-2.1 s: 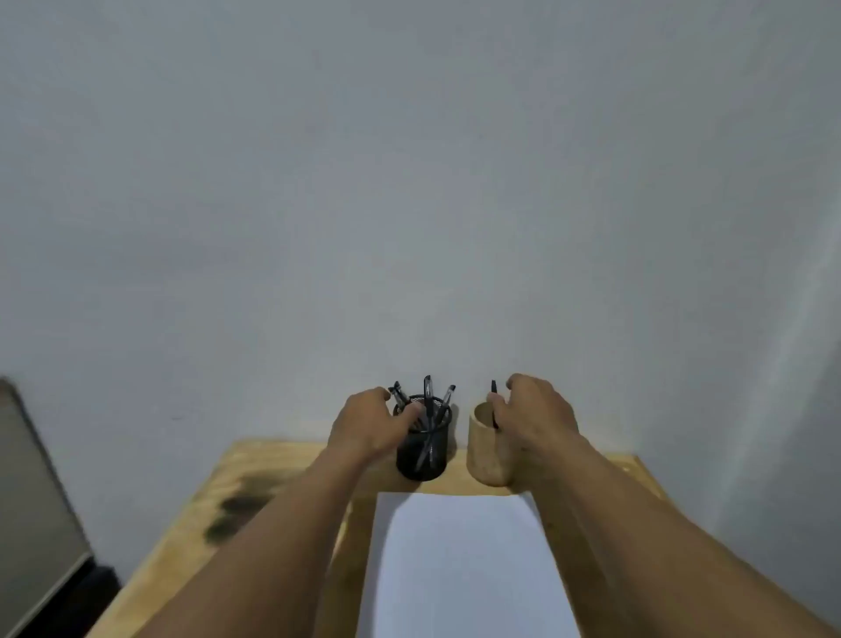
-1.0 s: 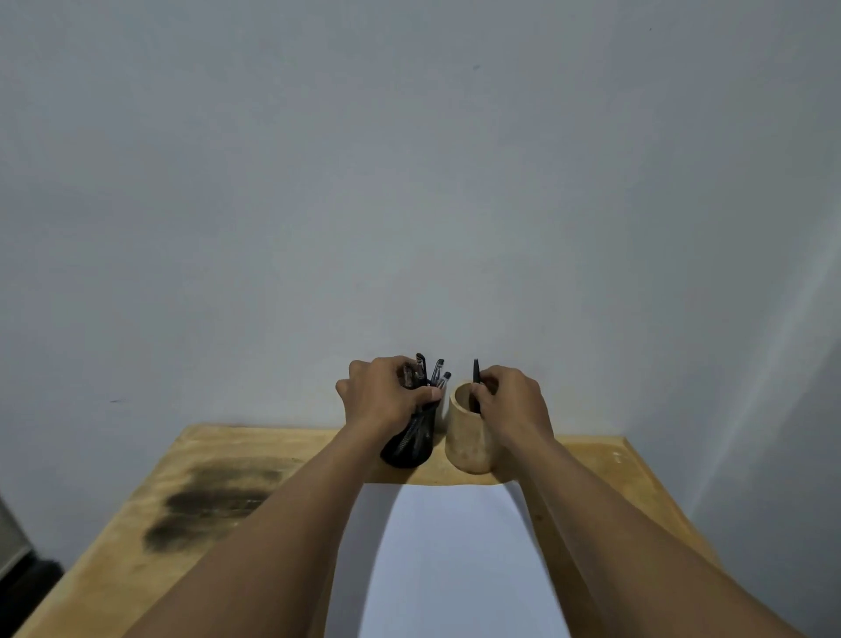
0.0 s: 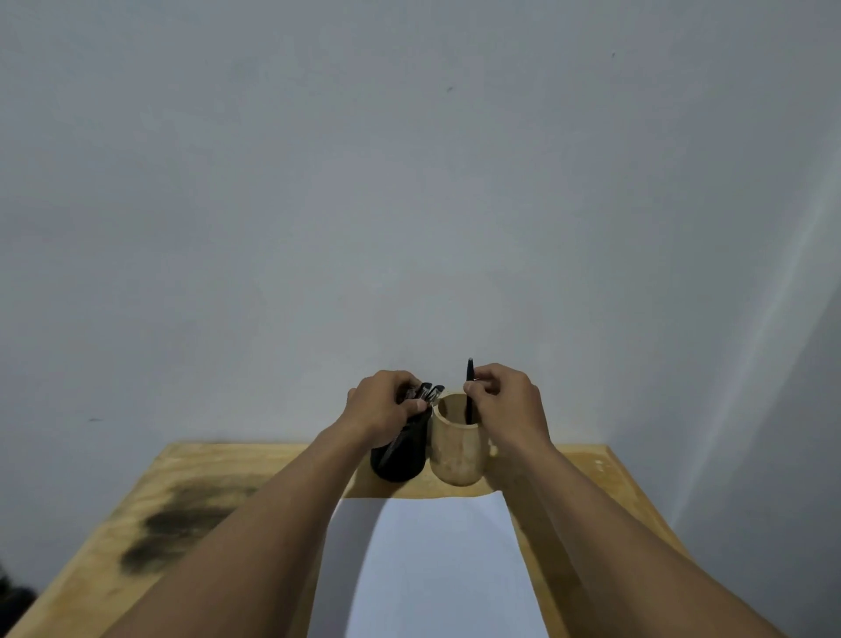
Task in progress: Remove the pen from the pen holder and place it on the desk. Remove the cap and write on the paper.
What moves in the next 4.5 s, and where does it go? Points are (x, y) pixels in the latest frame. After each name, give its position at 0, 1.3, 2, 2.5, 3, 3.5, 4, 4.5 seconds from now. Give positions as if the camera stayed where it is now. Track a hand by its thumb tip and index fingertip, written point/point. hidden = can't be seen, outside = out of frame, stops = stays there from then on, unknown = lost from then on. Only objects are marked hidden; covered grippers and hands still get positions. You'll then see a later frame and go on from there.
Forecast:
black ballpoint pen: (469, 395) (450, 358) (238, 546) (222, 621) (205, 624) (207, 588) (252, 532) (365, 471)
bunch of clear gel pens: (413, 414) (381, 342) outside outside outside outside stops
left hand: (423, 401)/(422, 396) (390, 314)/(376, 320) (175, 529)/(154, 529) (182, 565)/(141, 565) (174, 565)/(135, 551) (194, 558)/(227, 541) (218, 529)/(223, 531) (306, 490)/(308, 484)
right hand: (471, 382)/(466, 377) (453, 333)/(451, 326) (239, 487)/(241, 503) (223, 559)/(241, 569) (192, 603)/(214, 602) (221, 588)/(223, 595) (278, 527)/(279, 524) (336, 466)/(366, 463)

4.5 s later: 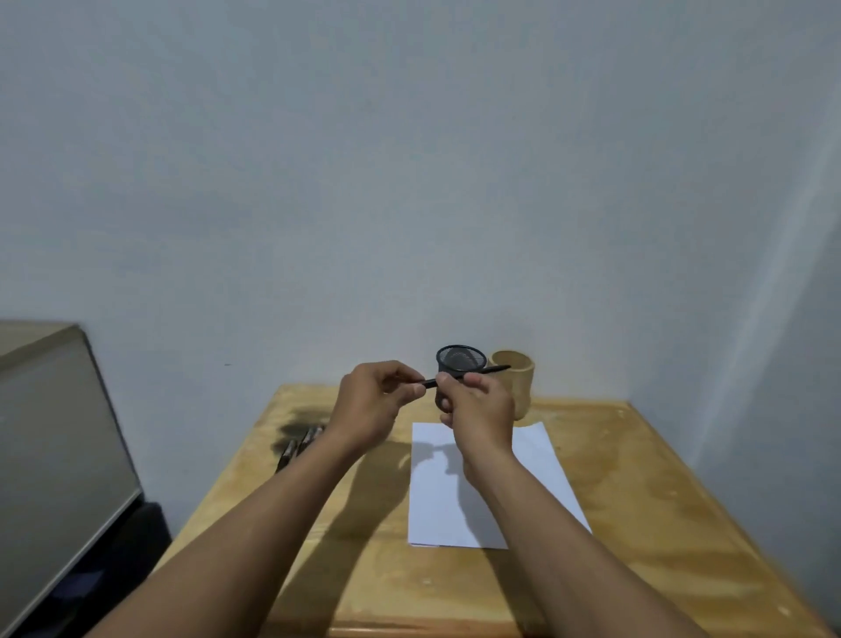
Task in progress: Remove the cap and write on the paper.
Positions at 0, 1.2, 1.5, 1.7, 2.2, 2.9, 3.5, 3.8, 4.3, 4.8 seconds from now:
black ballpoint pen: (460, 376) (487, 408) (485, 425) (495, 432) (498, 431) (475, 404) (466, 412) (469, 412) stops
black pen cap: (422, 384) (419, 405) (424, 413) (436, 422) stops
left hand: (422, 386)/(423, 383) (409, 398)/(419, 398) (418, 406)/(423, 409) (429, 408)/(429, 414) (426, 440)/(425, 434) (433, 459)/(427, 425) stops
right hand: (440, 373)/(456, 378) (461, 408)/(458, 412) (460, 424)/(457, 427) (469, 427)/(465, 431) (473, 428)/(466, 435) (449, 414)/(444, 425) (441, 423)/(444, 430) (444, 418)/(447, 425) (446, 424)/(452, 432) (452, 421)/(455, 427)

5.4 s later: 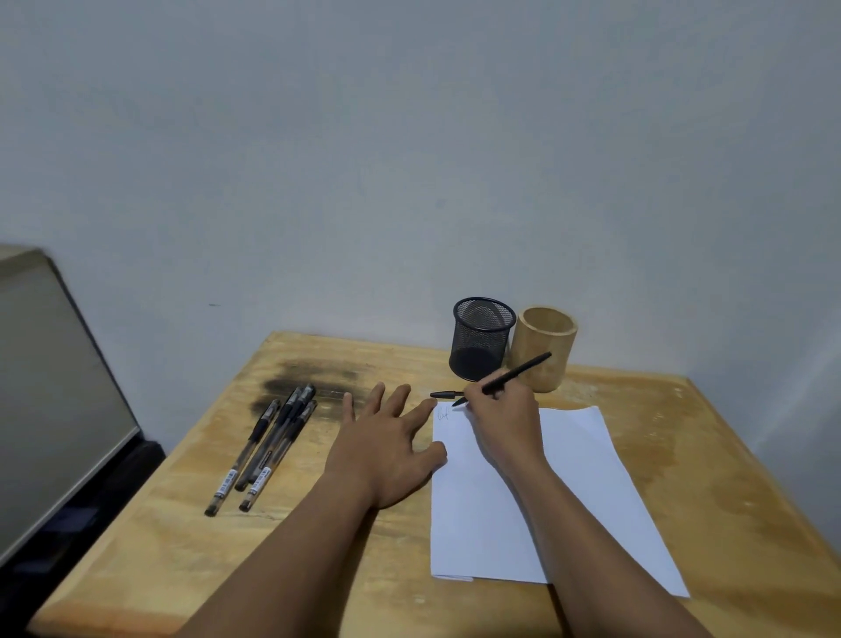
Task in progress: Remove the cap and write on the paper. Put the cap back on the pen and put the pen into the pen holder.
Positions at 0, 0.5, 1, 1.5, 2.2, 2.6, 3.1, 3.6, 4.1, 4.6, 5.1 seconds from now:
black ballpoint pen: (503, 379) (524, 369) (529, 379) (525, 394) (555, 362) (567, 347) (573, 353) (552, 357) (606, 333) (596, 272) (573, 304)
black pen cap: (444, 395) (444, 395) (428, 407) (414, 401) (453, 343) (491, 336) (503, 347) hidden hidden hidden hidden
left hand: (440, 440)/(435, 390) (437, 381)/(435, 375) (421, 378)/(425, 385) (423, 404)/(420, 388) (448, 333)/(451, 335) (489, 330)/(488, 338) (506, 343)/(504, 348) (500, 319)/(502, 324) (559, 363)/(543, 350) (559, 369)/(538, 335) (569, 361)/(545, 323)
right hand: (468, 387)/(470, 398) (497, 364)/(491, 374) (500, 375)/(499, 379) (500, 390)/(496, 393) (527, 354)/(523, 356) (542, 336)/(538, 337) (542, 347)/(537, 345) (574, 354)/(562, 360) (597, 308)/(601, 307) (602, 258)/(606, 251) (576, 290)/(574, 286)

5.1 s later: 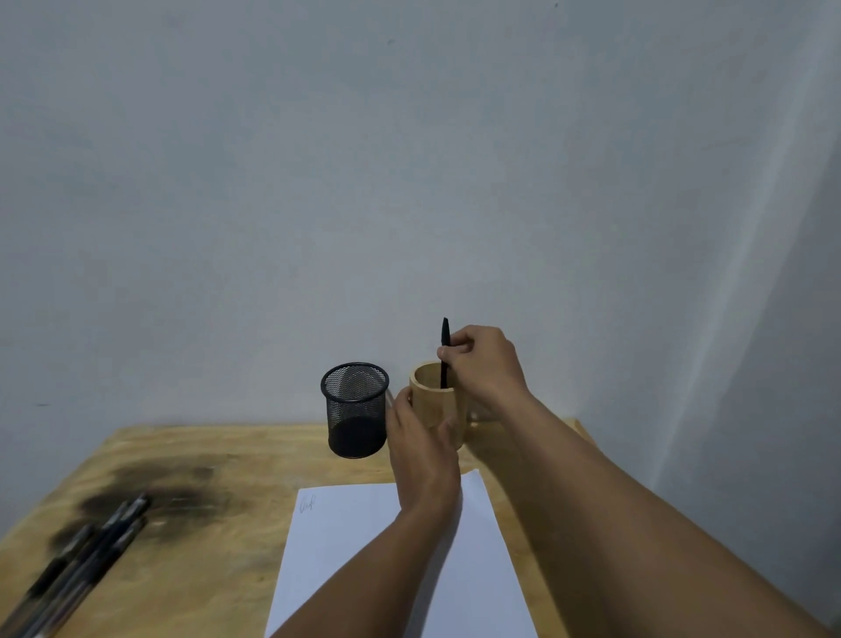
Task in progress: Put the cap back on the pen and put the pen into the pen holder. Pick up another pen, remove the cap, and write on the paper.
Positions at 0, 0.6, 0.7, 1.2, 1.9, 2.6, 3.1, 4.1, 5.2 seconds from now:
black ballpoint pen: (444, 362) (428, 367) (427, 367) stops
clear gel pen with black grip: hidden hidden hidden hidden (68, 618) (124, 506) (317, 459) (392, 456) (397, 490)
clear pen cap with black clip: hidden hidden hidden hidden hidden hidden (257, 486) (276, 467) (327, 486)
left hand: (444, 423)/(416, 385) (417, 436)/(396, 420) (378, 447)/(358, 432) (69, 589)/(47, 571) outside (63, 569)/(49, 538) (259, 484)/(258, 488) (276, 471)/(282, 485) (282, 508)/(287, 485)
right hand: (443, 348)/(443, 343) (431, 361)/(430, 352) (404, 373)/(404, 362) (162, 522)/(178, 483) (105, 594)/(89, 575) (141, 534)/(132, 531) (295, 468)/(295, 461) (358, 452)/(353, 461) (362, 487)/(356, 501)

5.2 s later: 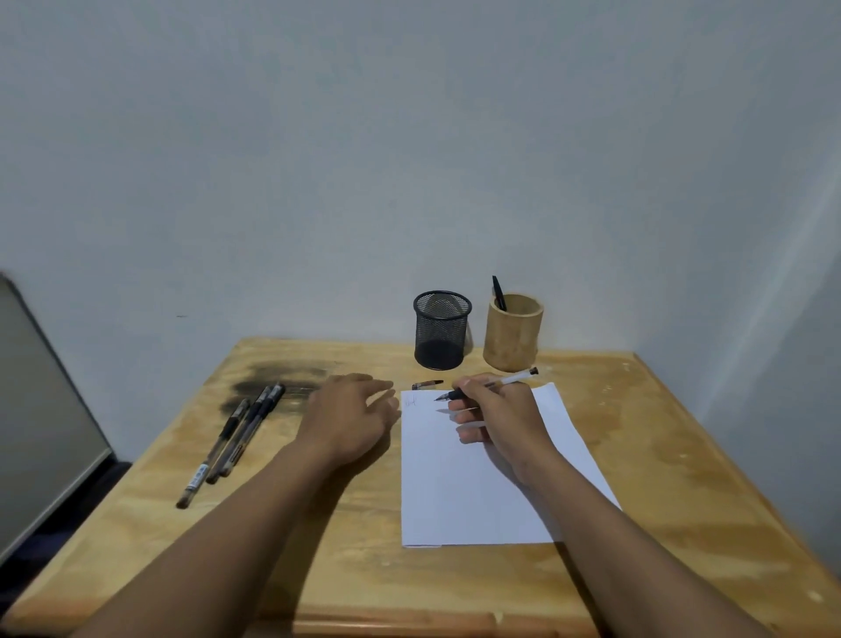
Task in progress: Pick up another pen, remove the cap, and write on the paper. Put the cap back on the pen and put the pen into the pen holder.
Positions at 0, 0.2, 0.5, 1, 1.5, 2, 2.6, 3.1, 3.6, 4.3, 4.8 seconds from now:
clear gel pen with black grip: (488, 385) (472, 376) (457, 373) (454, 378) (455, 378) (461, 378) (470, 374) (498, 356) (505, 365) (510, 342) (509, 344)
clear pen cap with black clip: (426, 384) (426, 384) (426, 384) (426, 384) (426, 384) (426, 384) (426, 384) (426, 384) (424, 371) (462, 345) (466, 351)
left hand: (394, 394)/(390, 382) (399, 419)/(395, 390) (407, 422)/(403, 387) (408, 424)/(404, 387) (408, 425)/(403, 388) (407, 424)/(403, 388) (407, 425)/(403, 386) (403, 391)/(395, 369) (413, 372)/(414, 374) (453, 344)/(456, 343) (452, 348)/(458, 348)
right hand: (459, 382)/(453, 393) (438, 385)/(433, 392) (423, 380)/(425, 393) (422, 388)/(428, 401) (424, 391)/(432, 402) (427, 388)/(433, 399) (436, 380)/(440, 394) (468, 356)/(460, 366) (483, 359)/(475, 369) (488, 341)/(486, 338) (490, 346)/(490, 342)

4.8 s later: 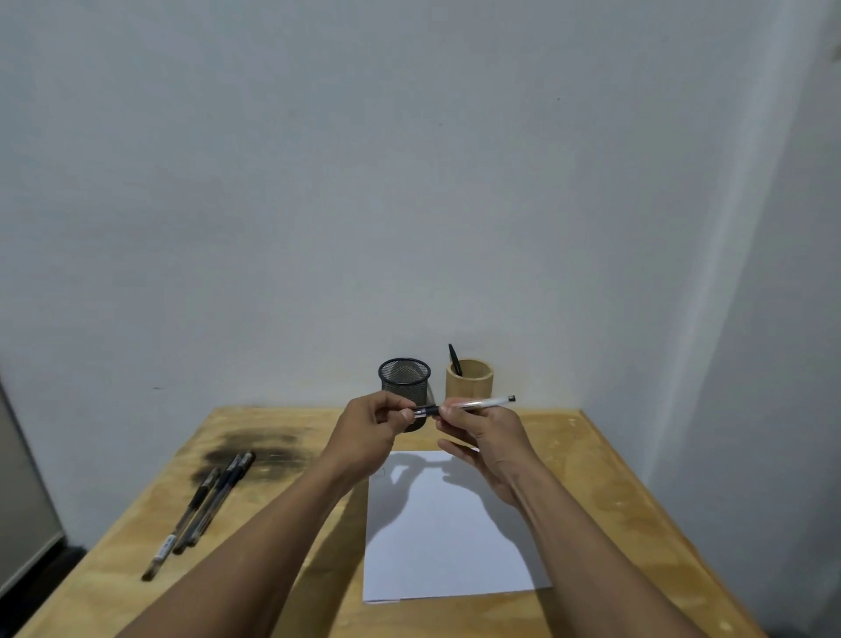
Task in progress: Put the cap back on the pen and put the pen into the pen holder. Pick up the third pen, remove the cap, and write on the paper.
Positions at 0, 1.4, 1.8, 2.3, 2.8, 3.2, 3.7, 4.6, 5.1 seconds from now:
clear gel pen with black grip: (463, 405) (408, 345) (395, 378) stops
clear gel pen with black grip: hidden hidden hidden hidden (226, 488) (217, 510) (237, 505) (438, 411) (434, 411)
left hand: (409, 411)/(414, 411) (410, 411)/(390, 383) (410, 411)/(390, 383) (349, 412)/(326, 389) (232, 495)/(208, 478) (208, 529)/(190, 513) (210, 516)/(206, 518) (378, 412)/(382, 423) (384, 413)/(391, 417)
right hand: (440, 408)/(442, 404) (404, 340)/(406, 329) (415, 346)/(418, 330) (373, 363)/(373, 347) (249, 472)/(236, 455) (244, 486)/(230, 480) (263, 484)/(258, 489) (411, 410)/(407, 416) (405, 410)/(403, 414)

